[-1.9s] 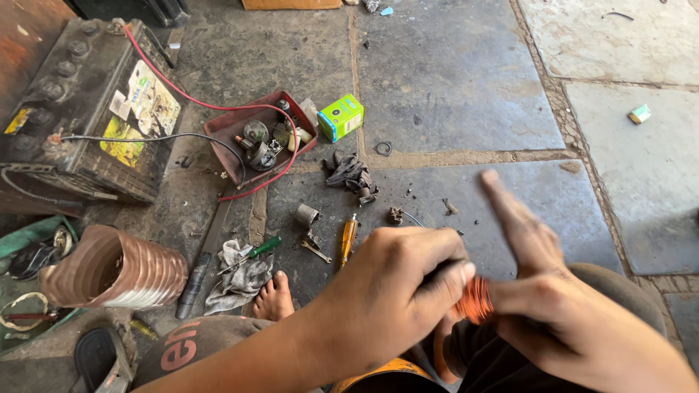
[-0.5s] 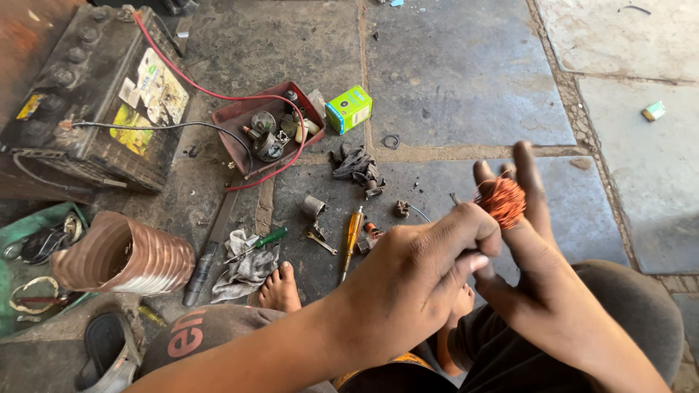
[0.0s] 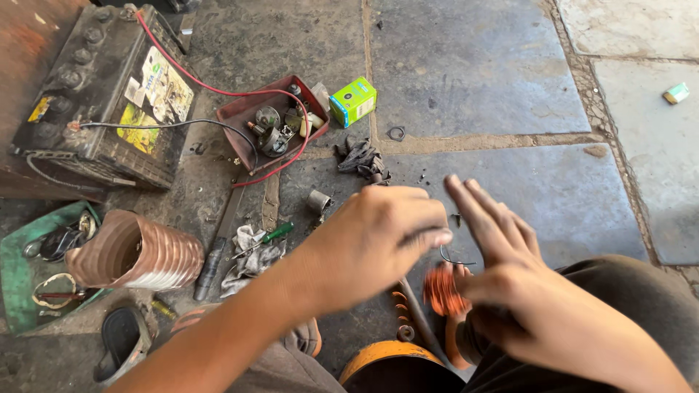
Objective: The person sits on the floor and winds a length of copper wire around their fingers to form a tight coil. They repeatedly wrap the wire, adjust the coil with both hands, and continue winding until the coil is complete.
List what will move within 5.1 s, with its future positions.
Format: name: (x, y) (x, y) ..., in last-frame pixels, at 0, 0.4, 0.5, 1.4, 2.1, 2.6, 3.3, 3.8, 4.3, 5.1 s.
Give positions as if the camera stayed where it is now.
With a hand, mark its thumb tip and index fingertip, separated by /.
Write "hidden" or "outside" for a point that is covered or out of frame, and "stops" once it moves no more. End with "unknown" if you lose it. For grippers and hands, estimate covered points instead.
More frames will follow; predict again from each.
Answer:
copper wire coil: (443, 289) (543, 225) (538, 250) (480, 244) (515, 238) (465, 268) (412, 218) (438, 248) (485, 272) (463, 206)
left hand: (450, 244)/(442, 234) (454, 246)/(454, 262) (454, 238)/(450, 256) (461, 234)/(449, 238) (494, 326)/(477, 187) (505, 300)/(482, 298) (460, 229)/(446, 255) (477, 265)/(458, 293) (543, 303)/(490, 281) (484, 229)/(489, 220)
right hand: (475, 317)/(438, 287) (503, 307)/(472, 212) (515, 321)/(476, 238) (504, 279)/(473, 260) (495, 241)/(496, 197) (456, 281)/(490, 233) (475, 305)/(437, 255) (459, 309)/(454, 256) (444, 296)/(497, 193) (482, 270)/(510, 213)

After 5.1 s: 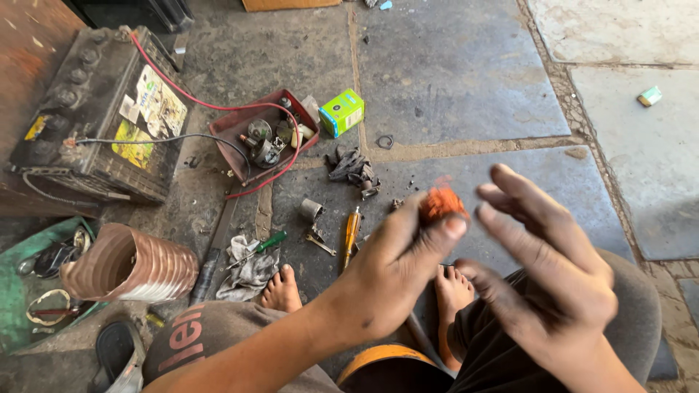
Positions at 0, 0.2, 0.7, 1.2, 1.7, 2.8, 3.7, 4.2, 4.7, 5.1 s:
copper wire coil: (442, 205) (451, 234) (454, 264) (496, 322) hidden (479, 256) (592, 258) (569, 270) (548, 281) (534, 291)
left hand: (460, 225)/(468, 218) (471, 254)/(480, 246) (440, 255)/(421, 261) (463, 297)/(465, 319) (469, 249)/(450, 257) (524, 291)/(482, 216) (587, 302)/(560, 264) (525, 287)/(517, 294) (505, 314)/(495, 309) (505, 301)/(505, 269)
right hand: (462, 264)/(484, 208) (458, 278)/(463, 199) (470, 271)/(459, 229) (488, 324)/(477, 306) (451, 280)/(459, 222) (469, 261)/(511, 237) (581, 246)/(608, 186) (473, 275)/(520, 192) (511, 277)/(568, 191) (498, 286)/(569, 200)

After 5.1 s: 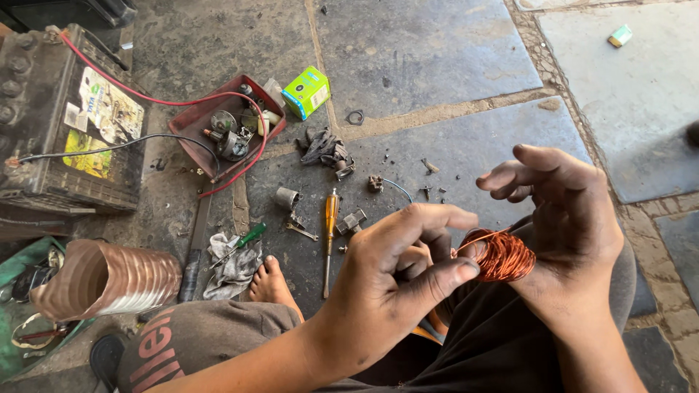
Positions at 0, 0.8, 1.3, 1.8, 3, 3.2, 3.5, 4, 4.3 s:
copper wire coil: (499, 255) (519, 234) (441, 289) (458, 265) (442, 278) (450, 237) (468, 226) (472, 292) (428, 282)
left hand: (471, 270)/(469, 237) (468, 287)/(460, 278) (436, 262)/(427, 272) (427, 225)/(404, 237) (438, 257)/(420, 254) (438, 254)/(424, 252) (455, 266)/(461, 285) (439, 268)/(445, 276) (422, 258)/(418, 250)
right hand: (464, 255)/(527, 159) (480, 220)/(528, 160) (442, 288)/(430, 157) (456, 266)/(484, 135) (441, 273)/(443, 163) (445, 235)/(487, 131) (446, 227)/(522, 122) (449, 290)/(452, 151) (434, 284)/(425, 161)

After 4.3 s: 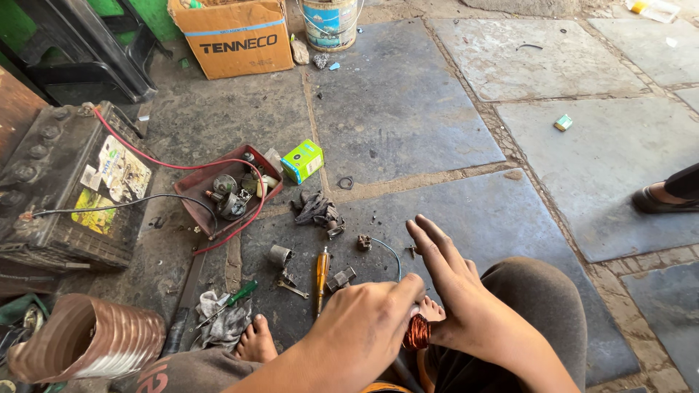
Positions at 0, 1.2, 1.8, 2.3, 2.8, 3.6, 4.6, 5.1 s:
copper wire coil: (416, 332) (466, 313) (452, 293) (439, 334) (426, 303) (432, 324) (426, 312) (469, 300)
left hand: (409, 308)/(406, 300) (460, 340)/(463, 350) (426, 320)/(431, 321) (417, 315)/(417, 312) (419, 305)/(402, 301) (420, 312)/(412, 312) (419, 302)/(407, 300) (431, 325)/(428, 325)
right hand: (422, 336)/(408, 218) (451, 316)/(448, 200) (427, 301)/(448, 199) (414, 318)/(415, 226) (425, 306)/(439, 204) (429, 324)/(434, 213) (424, 314)/(440, 206) (439, 305)/(471, 188)

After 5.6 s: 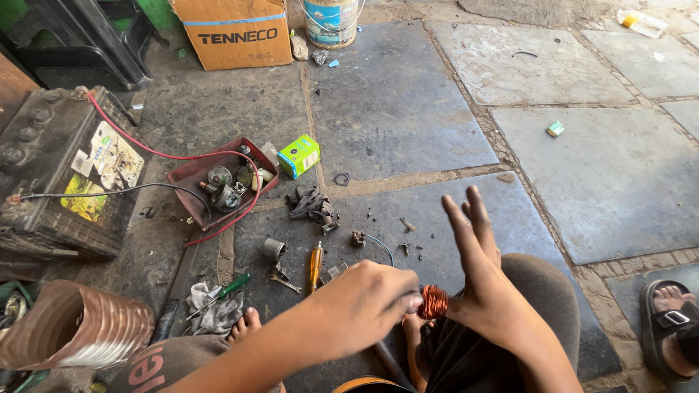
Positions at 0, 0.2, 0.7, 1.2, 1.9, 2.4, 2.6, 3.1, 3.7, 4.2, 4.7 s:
copper wire coil: (433, 302) (441, 297) (433, 334) (407, 321) (449, 293) (416, 308) (421, 278) (442, 313) (415, 285) (418, 312) (402, 276)
left hand: (413, 298)/(399, 298) (412, 299)/(400, 297) (414, 308)/(407, 304) (407, 307)/(401, 300) (430, 328)/(431, 335) (407, 299)/(392, 300) (413, 306)/(406, 301) (420, 323)/(424, 324) (404, 298)/(390, 292) (407, 301)/(408, 302) (391, 289)/(387, 276)
right hand: (421, 306)/(444, 197) (425, 304)/(453, 195) (419, 331)/(417, 227) (413, 308)/(415, 219) (425, 296)/(452, 198) (412, 307)/(422, 214) (421, 277)/(465, 197) (416, 315)/(435, 206) (413, 287)/(449, 195) (402, 317)/(410, 201) (397, 270)/(448, 181)

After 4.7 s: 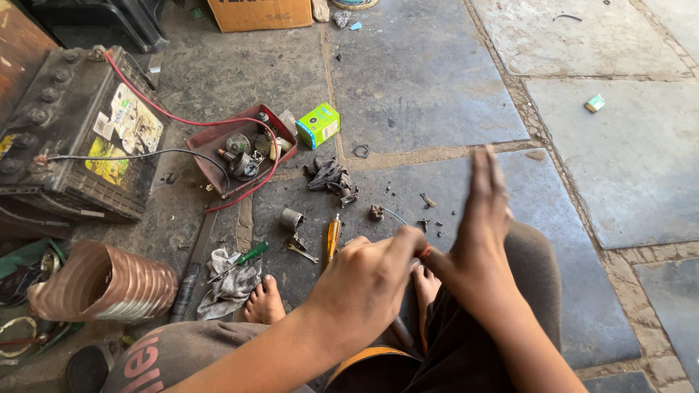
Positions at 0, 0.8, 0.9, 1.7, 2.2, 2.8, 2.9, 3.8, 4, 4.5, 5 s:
copper wire coil: (424, 252) (414, 254) (425, 240) (504, 217) (522, 220) (520, 229) (532, 242) (455, 259) (475, 257) (429, 323) (453, 308)
small bobbin with copper winding: hidden hidden hidden (369, 244) (374, 259) (413, 350) (396, 331) hidden hidden hidden (394, 272)
left hand: (413, 265)/(409, 252) (404, 270)/(397, 251) (404, 272)/(398, 237) (367, 232)/(393, 231) (398, 269)/(399, 256) (428, 366)/(423, 336) (416, 336)/(412, 320) (394, 291)/(396, 299) (414, 302)/(410, 311) (429, 292)/(420, 293) (392, 251)/(391, 276)
right hand: (417, 247)/(480, 155) (418, 252)/(464, 154) (417, 241)/(486, 146) (482, 208)/(509, 153) (502, 204)/(530, 159) (502, 210)/(552, 154) (517, 221)/(533, 157) (445, 263)/(490, 168) (452, 261)/(492, 165) (434, 315)/(427, 204) (419, 312)/(449, 187)

